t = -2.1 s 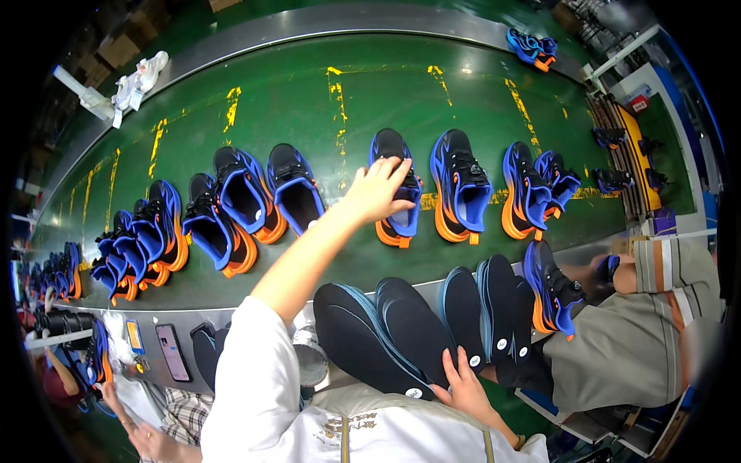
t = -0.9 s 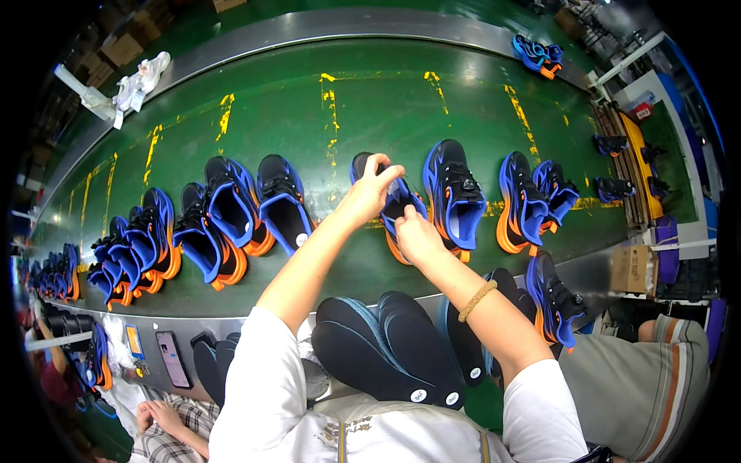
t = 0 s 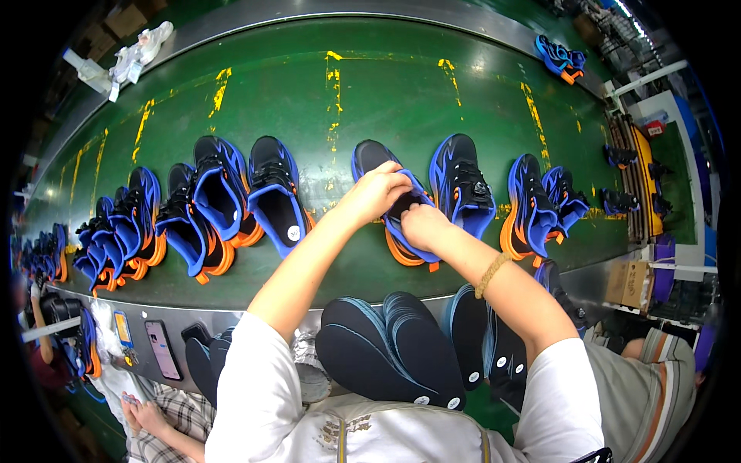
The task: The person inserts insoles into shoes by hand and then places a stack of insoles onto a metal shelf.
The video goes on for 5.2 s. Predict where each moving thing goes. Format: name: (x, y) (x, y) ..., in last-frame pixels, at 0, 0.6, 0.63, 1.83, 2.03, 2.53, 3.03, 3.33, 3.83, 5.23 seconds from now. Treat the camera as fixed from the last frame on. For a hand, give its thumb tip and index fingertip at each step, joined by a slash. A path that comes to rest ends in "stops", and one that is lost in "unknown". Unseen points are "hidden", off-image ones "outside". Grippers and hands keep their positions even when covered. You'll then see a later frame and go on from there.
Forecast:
black, blue and orange sneaker: (394, 203) (390, 203) (391, 203) (388, 190) (388, 191) (394, 196) (379, 214) (372, 200) stops
black, blue and orange sneaker: (463, 188) (463, 188) (463, 188) (463, 188) (463, 188) (463, 188) (463, 188) (463, 188) (458, 197) (475, 205)
black insole with blue underside: (402, 208) (399, 212) (399, 212) hidden hidden (409, 216) (408, 234) (405, 216) stops
black insole with blue underside: (468, 336) (468, 336) (468, 336) (468, 336) (468, 336) (468, 336) (468, 336) (468, 336) (520, 322) (494, 210)
left hand: (404, 190)/(407, 182) (408, 191)/(409, 184) (410, 190)/(411, 184) (413, 209)/(421, 196) (413, 205)/(420, 193) (409, 181)/(408, 176) (400, 236)/(400, 234) (314, 173)/(309, 176) (474, 200)/(478, 163) (494, 183)/(476, 191)
right hand: (406, 224)/(409, 221) (410, 238)/(411, 232) (411, 238)/(411, 231) (397, 214)/(385, 201) (397, 214)/(386, 201) (407, 258)/(423, 250) (441, 290)/(433, 276) (506, 299)/(515, 283) (503, 358)/(526, 331) (478, 230)/(478, 230)

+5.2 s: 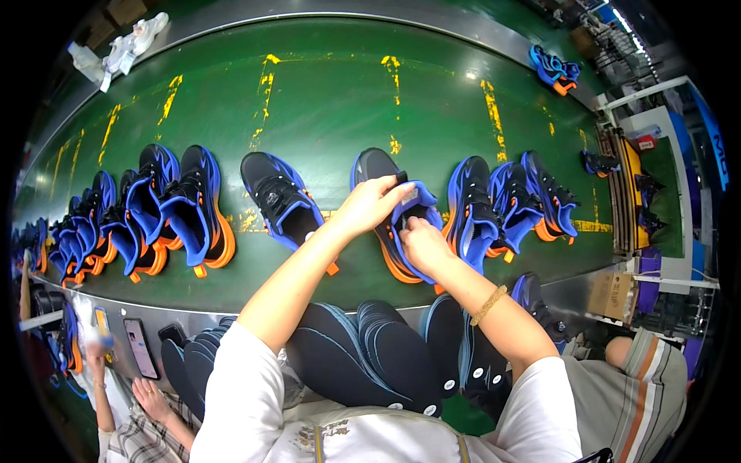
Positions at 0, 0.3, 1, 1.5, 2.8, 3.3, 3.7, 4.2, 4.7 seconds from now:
black, blue and orange sneaker: (396, 214) (393, 217) (396, 215) (397, 221) (383, 196) stops
black, blue and orange sneaker: (472, 211) (472, 211) (472, 211) (472, 211) (463, 217) (455, 214) (451, 213) (452, 215) (441, 213)
black insole with blue underside: (415, 220) (412, 226) (416, 241) (412, 238) (396, 215) stops
black insole with blue underside: hidden hidden hidden (503, 314) (536, 306) (534, 288) (471, 234) (472, 226) (457, 224)
left hand: (410, 189)/(393, 199) (409, 192)/(395, 204) (408, 205)/(405, 189) (392, 205)/(399, 191) (484, 238)/(486, 202) (480, 183)/(456, 197) (469, 175)/(448, 189) (477, 183)/(455, 200) (462, 183)/(445, 195)
right hand: (403, 242)/(405, 242) (407, 249)/(406, 245) (411, 279)/(414, 263) (424, 291)/(428, 279) (535, 336)/(537, 328) (527, 282)/(522, 283) (470, 241)/(468, 242) (465, 252)/(469, 251) (452, 242)/(452, 240)

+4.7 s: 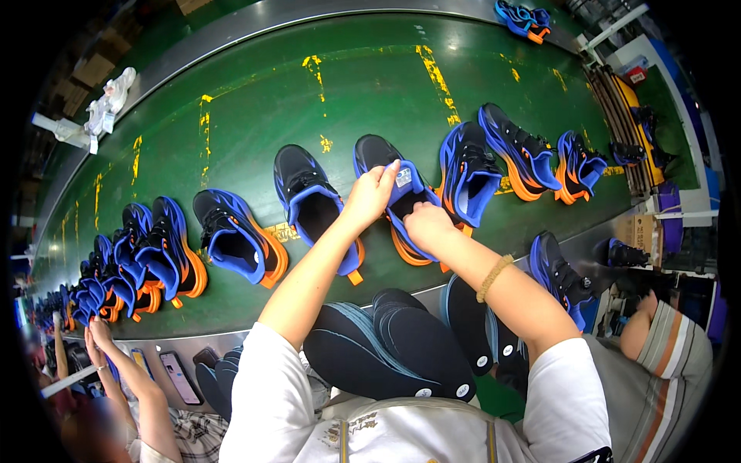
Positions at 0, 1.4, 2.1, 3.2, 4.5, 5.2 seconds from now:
black, blue and orange sneaker: (396, 199) (389, 201) (393, 207) (387, 224) (391, 221) (368, 192)
black insole with blue underside: (408, 208) (409, 220) hidden (427, 248) hidden (385, 213)
left hand: (396, 164)/(389, 181) (388, 195)/(385, 191) (458, 214)/(444, 219) (411, 243)/(412, 235) (443, 263)/(442, 246) (354, 168)/(355, 144)
right hand: (413, 228)/(416, 225) (434, 269)/(437, 260) (457, 271)/(461, 255) (451, 285)/(459, 264) (461, 288)/(466, 275) (508, 317)/(520, 294)

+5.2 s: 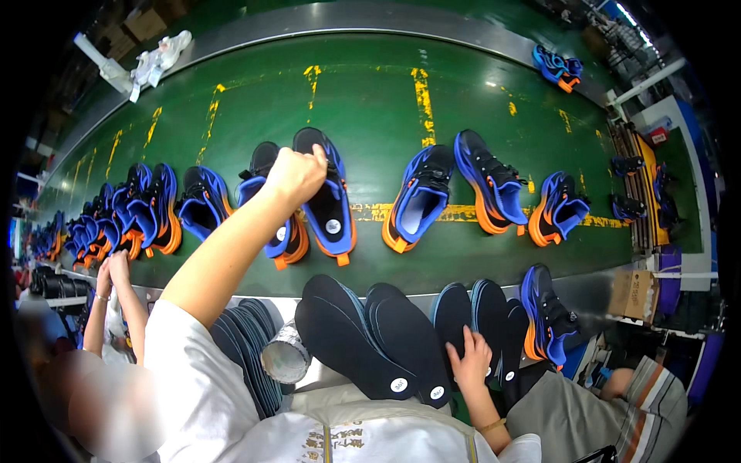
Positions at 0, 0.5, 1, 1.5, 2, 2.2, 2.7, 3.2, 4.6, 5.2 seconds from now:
black, blue and orange sneaker: (419, 197) (420, 195) (437, 215) (437, 209) (427, 205) (421, 203) (422, 203) stops
black insole with blue underside: (491, 318) (493, 310) (510, 270) (523, 335) (523, 335) hidden hidden hidden hidden hidden
black insole with blue underside: (347, 336) (347, 336) (347, 336) (347, 336) (377, 349) (483, 250) (431, 208) (437, 211) hidden (446, 221)
left hand: (309, 168)/(316, 148) (431, 196)/(436, 167) (453, 177)/(433, 186) (448, 169)/(424, 175) (438, 173)/(417, 169) (436, 166)/(420, 172) (437, 168)/(424, 180) (442, 174)/(421, 183) (462, 193)/(444, 178) (441, 187)/(438, 169)
right hand: (449, 348)/(467, 327) (487, 348)/(506, 328) (504, 311)/(514, 302) (462, 356)/(465, 346) (415, 396)/(421, 363) (504, 298)/(512, 288) (433, 223)/(437, 215) (439, 229)/(439, 229) (420, 225)/(413, 219) (452, 254)/(466, 255)

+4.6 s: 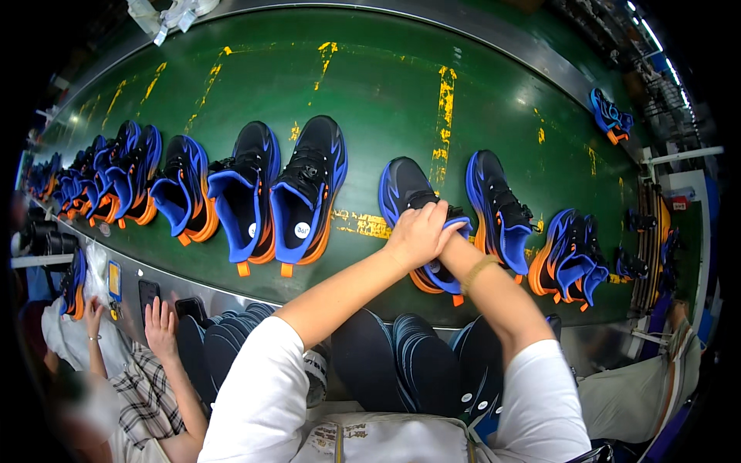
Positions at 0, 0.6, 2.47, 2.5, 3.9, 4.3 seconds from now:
black, blue and orange sneaker: (500, 212) (500, 212) (491, 230) (489, 234) (484, 239) (484, 242)
black insole with blue underside: hidden hidden (549, 350) (553, 340) (491, 248) (493, 250)
black insole with blue underside: hidden (435, 252) (451, 258) stops
left hand: (460, 227)/(444, 204) (438, 213)/(439, 193) (510, 195)/(489, 198) (506, 196)/(485, 201) (505, 214)/(489, 224) (503, 217)/(487, 221)
right hand: (407, 244)/(401, 234) (434, 290)/(450, 291) (546, 361)/(544, 356) (555, 349)/(551, 348) (494, 264)/(493, 261) (494, 261)/(494, 256)

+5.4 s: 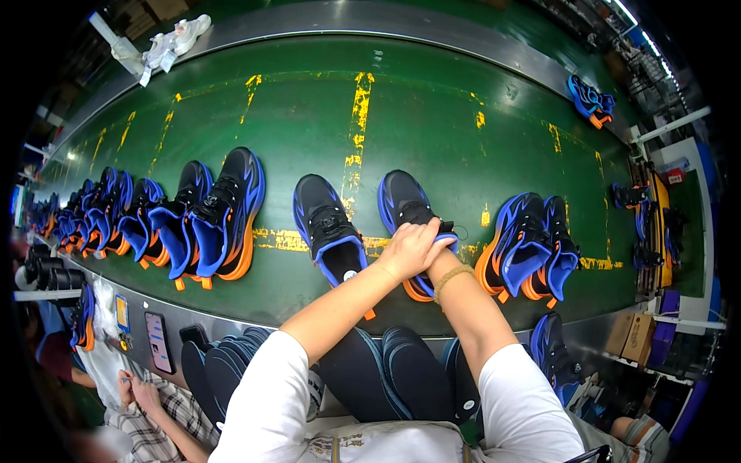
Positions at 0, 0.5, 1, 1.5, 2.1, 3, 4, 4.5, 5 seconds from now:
black, blue and orange sneaker: (512, 244) (512, 244) (512, 244) (512, 244) (512, 244) (487, 252) stops
black insole with blue underside: hidden (425, 253) (424, 270) (421, 256) (416, 247) stops
black insole with blue underside: (446, 396) (446, 396) (446, 396) (446, 396) (492, 361) (559, 305) (503, 256) (499, 256) (506, 266)
left hand: (450, 243)/(438, 221) (425, 195)/(405, 199) (418, 255)/(409, 244) (407, 216)/(401, 215) (507, 210)/(490, 203) (517, 222)/(496, 215) (514, 223)/(497, 226) (509, 229)/(513, 214) (508, 242)/(514, 232)
right hand: (405, 255)/(401, 250) (420, 300)/(435, 288) (436, 328)/(438, 318) (424, 366)/(427, 345) (465, 389)/(487, 373) (546, 323)/(547, 322) (490, 267)/(486, 266) (482, 278)/(483, 274) (486, 298)/(489, 295)

